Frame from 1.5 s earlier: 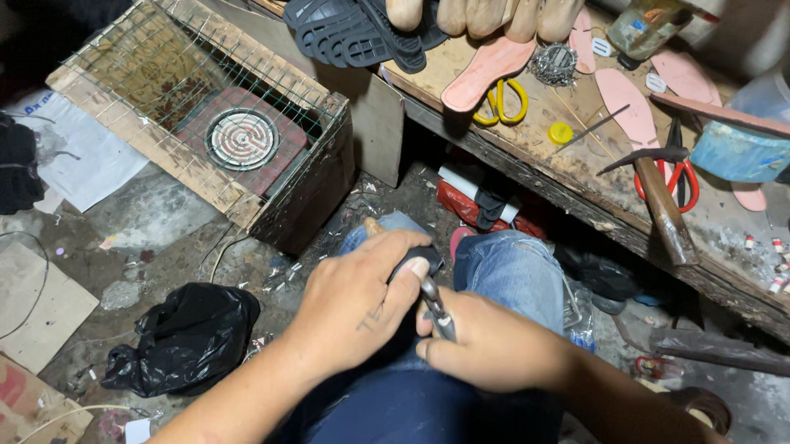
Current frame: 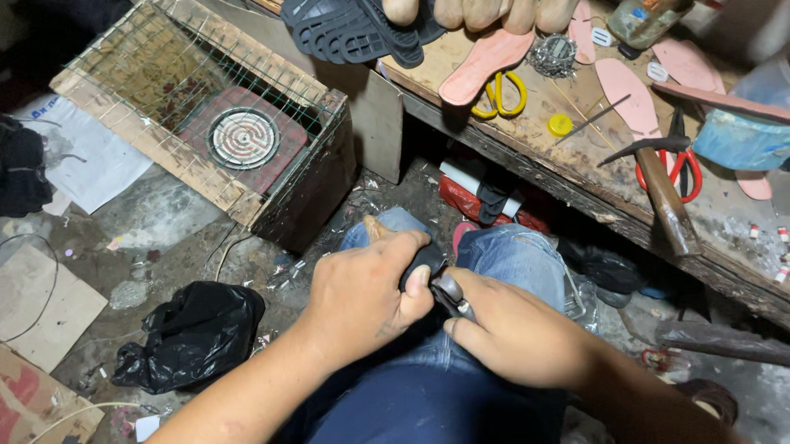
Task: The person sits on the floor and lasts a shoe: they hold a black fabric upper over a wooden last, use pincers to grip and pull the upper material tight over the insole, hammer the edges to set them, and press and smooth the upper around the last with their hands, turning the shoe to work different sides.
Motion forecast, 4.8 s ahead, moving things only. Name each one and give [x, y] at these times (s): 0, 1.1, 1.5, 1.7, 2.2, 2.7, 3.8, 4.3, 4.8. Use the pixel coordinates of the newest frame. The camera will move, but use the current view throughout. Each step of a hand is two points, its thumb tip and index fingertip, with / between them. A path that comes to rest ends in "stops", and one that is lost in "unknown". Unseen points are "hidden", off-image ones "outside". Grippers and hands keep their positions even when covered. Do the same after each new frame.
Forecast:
black shoe upper on wooden last: [417, 261] [403, 262] [414, 251] [406, 239] [409, 263] [411, 255] [438, 282] [433, 277] [428, 275]
metal pincers with grey handles: [454, 300] [442, 306] [445, 288] [429, 281] [437, 313] [437, 295] [447, 314] [433, 309] [420, 307]
left hand: [424, 276]/[422, 244] [409, 275]/[405, 243] [420, 268]/[414, 236] [412, 254]/[404, 225] [415, 281]/[409, 256] [418, 272]/[410, 237] [422, 294]/[429, 270] [416, 288]/[417, 266] [408, 288]/[408, 267]
right hand: [451, 327]/[440, 297] [429, 340]/[420, 313] [432, 302]/[438, 288] [410, 284]/[425, 269] [429, 349]/[416, 326] [416, 291]/[428, 286] [444, 344]/[450, 324] [434, 326]/[443, 310] [426, 321]/[433, 309]

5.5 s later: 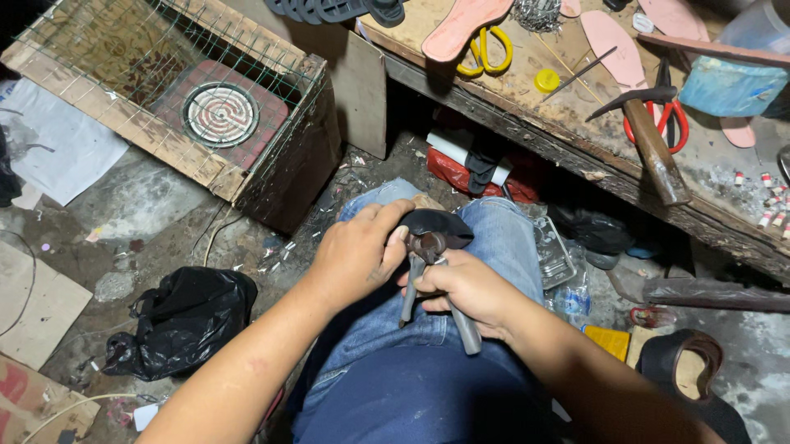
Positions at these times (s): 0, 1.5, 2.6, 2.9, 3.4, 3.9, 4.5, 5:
metal pincers with grey handles: [431, 281] [418, 267] [417, 255] [422, 255] [408, 260] [409, 258] [408, 276] [414, 291]
left hand: [402, 234]/[410, 203] [401, 249]/[410, 223] [400, 229]/[395, 212] [406, 233]/[399, 214] [400, 237]/[389, 219] [398, 238]/[382, 221] [396, 223]/[370, 220] [399, 230]/[368, 216]
right hand: [420, 281]/[404, 274] [428, 304]/[436, 281] [416, 271]/[419, 263] [431, 277]/[441, 266] [422, 280]/[426, 269] [416, 282]/[426, 274] [404, 266]/[383, 269] [391, 275]/[393, 289]

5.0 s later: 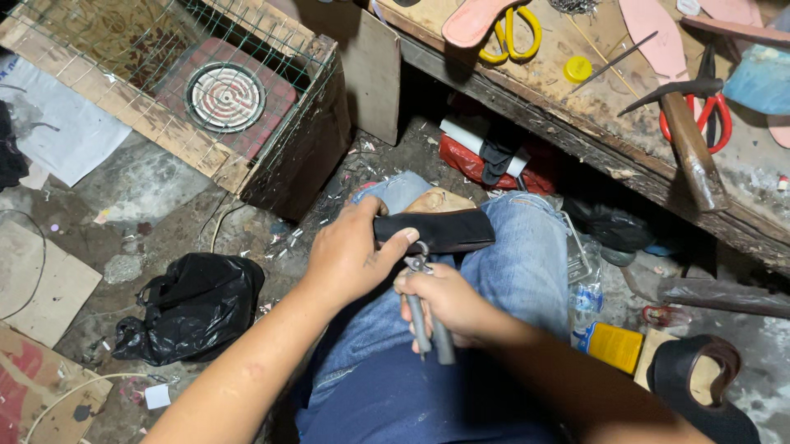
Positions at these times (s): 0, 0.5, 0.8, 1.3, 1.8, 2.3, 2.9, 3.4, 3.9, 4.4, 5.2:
black shoe upper on wooden last: [431, 226] [431, 223] [429, 224] [434, 221] [449, 231] [446, 218] [446, 223] [444, 216] [423, 216] [448, 213] [407, 197]
metal pincers with grey handles: [425, 302] [431, 296] [509, 318] [520, 305] stops
hammer with wooden handle: [690, 146] [690, 146] [690, 146] [693, 137] [627, 183] [474, 226] [566, 212] [439, 219] [446, 195] [427, 212] [609, 209]
left hand: [410, 237]/[378, 220] [402, 222]/[368, 205] [401, 227]/[370, 204] [403, 243]/[388, 202] [406, 205]/[401, 203] [410, 220]/[405, 203] [409, 222]/[403, 203] [406, 224]/[402, 200] [406, 218]/[403, 196] [403, 214]/[401, 205] [370, 198]/[359, 173]
right hand: [400, 282]/[402, 296] [410, 287]/[401, 278] [496, 335]/[490, 293] [658, 187]/[710, 162] [592, 226]/[595, 207] [476, 261]/[490, 247] [503, 264]/[512, 258] [457, 258]/[483, 244] [459, 249]/[476, 224] [443, 254]/[469, 243] [584, 244]/[579, 217]

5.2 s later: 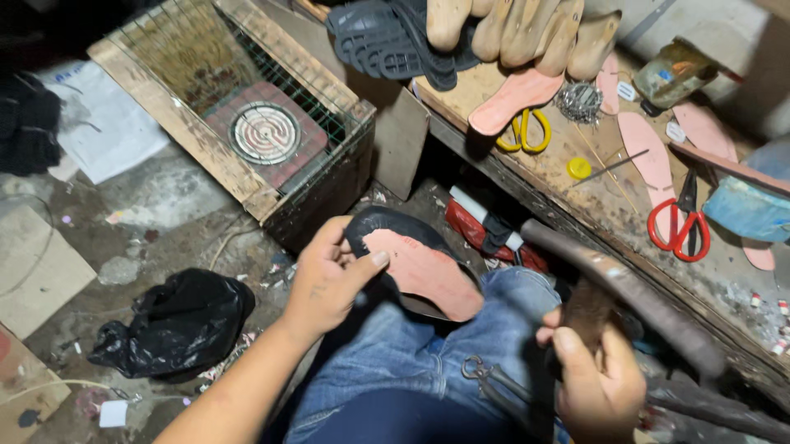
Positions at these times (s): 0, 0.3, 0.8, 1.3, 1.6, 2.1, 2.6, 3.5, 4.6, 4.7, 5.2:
black shoe upper on wooden last: [413, 263] [396, 262] [423, 269] [435, 268] [415, 244] [373, 216] [415, 249] [427, 293] [447, 315] [447, 329] [442, 290]
hammer with wooden handle: [589, 308] [536, 311] [555, 294] [598, 320] [626, 236] [633, 226] [644, 244] stops
left hand: [381, 258]/[375, 234] [386, 269]/[383, 233] [420, 293]/[421, 254] [452, 291]/[447, 243] [417, 250]/[403, 209] [380, 231]/[354, 176] [422, 256]/[409, 200] [338, 237]/[419, 230] [437, 340]/[442, 304] [439, 351]/[438, 318] [423, 305]/[411, 282]
right hand: [566, 334]/[564, 308] [531, 314]/[545, 265] [541, 316]/[553, 255] [545, 343]/[555, 288] [602, 265]/[622, 228] [629, 251]/[646, 225] [445, 271]/[453, 255] [514, 279]/[500, 244] [493, 325]/[473, 251] [489, 329]/[474, 260] [476, 294]/[458, 277]

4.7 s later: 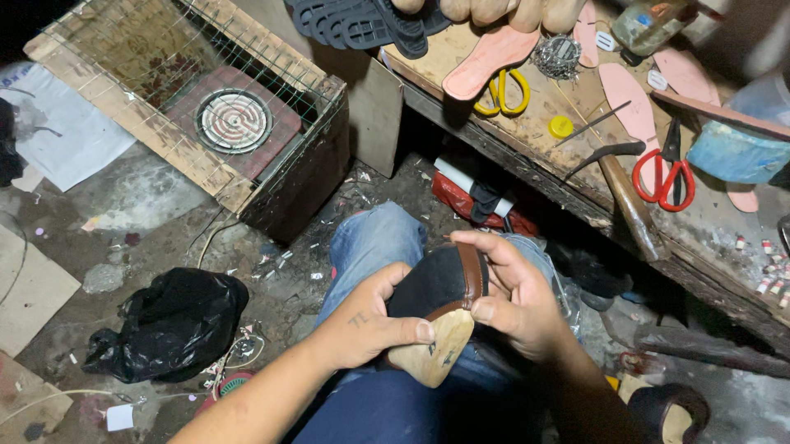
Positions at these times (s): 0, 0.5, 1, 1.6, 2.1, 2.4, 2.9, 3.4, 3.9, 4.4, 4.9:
black shoe upper on wooden last: [436, 308] [428, 269] [409, 289] [419, 303] [426, 298] [443, 299] [449, 296] [453, 298] [444, 285] [441, 286] [432, 278]
left hand: [429, 332]/[427, 298] [407, 287]/[394, 264] [419, 281]/[420, 194] [429, 280]/[437, 206] [428, 267]/[449, 216] [447, 279]/[458, 224] [468, 293]/[464, 220] [472, 307]/[467, 223] [464, 286]/[454, 206] [460, 286]/[447, 207] [458, 272]/[446, 191]
right hand: [477, 306]/[458, 235] [464, 269]/[445, 253] [453, 240]/[439, 229] [464, 255]/[460, 247] [463, 261]/[460, 242] [473, 258]/[476, 253] [485, 272]/[489, 261] [491, 261]/[495, 257] [496, 266]/[495, 250] [471, 270]/[477, 250] [496, 281]/[510, 252]

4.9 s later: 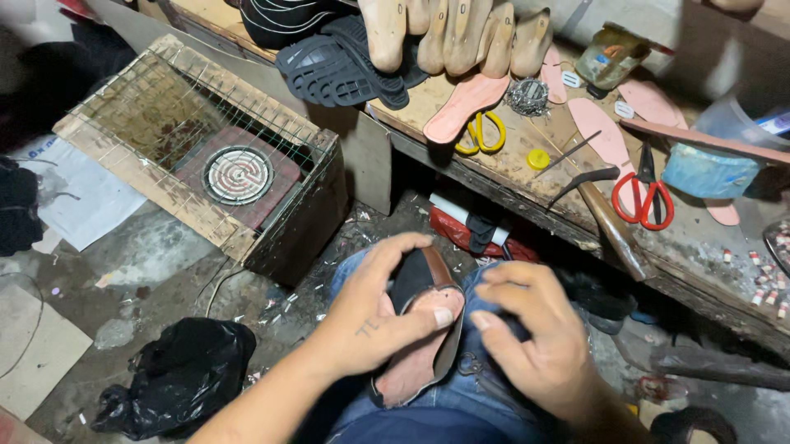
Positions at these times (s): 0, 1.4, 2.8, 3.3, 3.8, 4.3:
black shoe upper on wooden last: [420, 323] [390, 260] [463, 341] [430, 265] [443, 256] [423, 238]
metal pincers with grey handles: [484, 377] [506, 376] [530, 396] [480, 287] [496, 293] [460, 273]
left hand: [443, 316]/[427, 239] [412, 300]/[384, 208] [470, 369]/[473, 293] [436, 303]/[432, 227] [447, 270]/[451, 218] [425, 241]/[423, 200]
right hand: [482, 322]/[492, 293] [508, 397]/[502, 359] [529, 427]/[526, 409] [467, 307]/[475, 287] [482, 313]/[483, 290] [451, 290]/[464, 260]

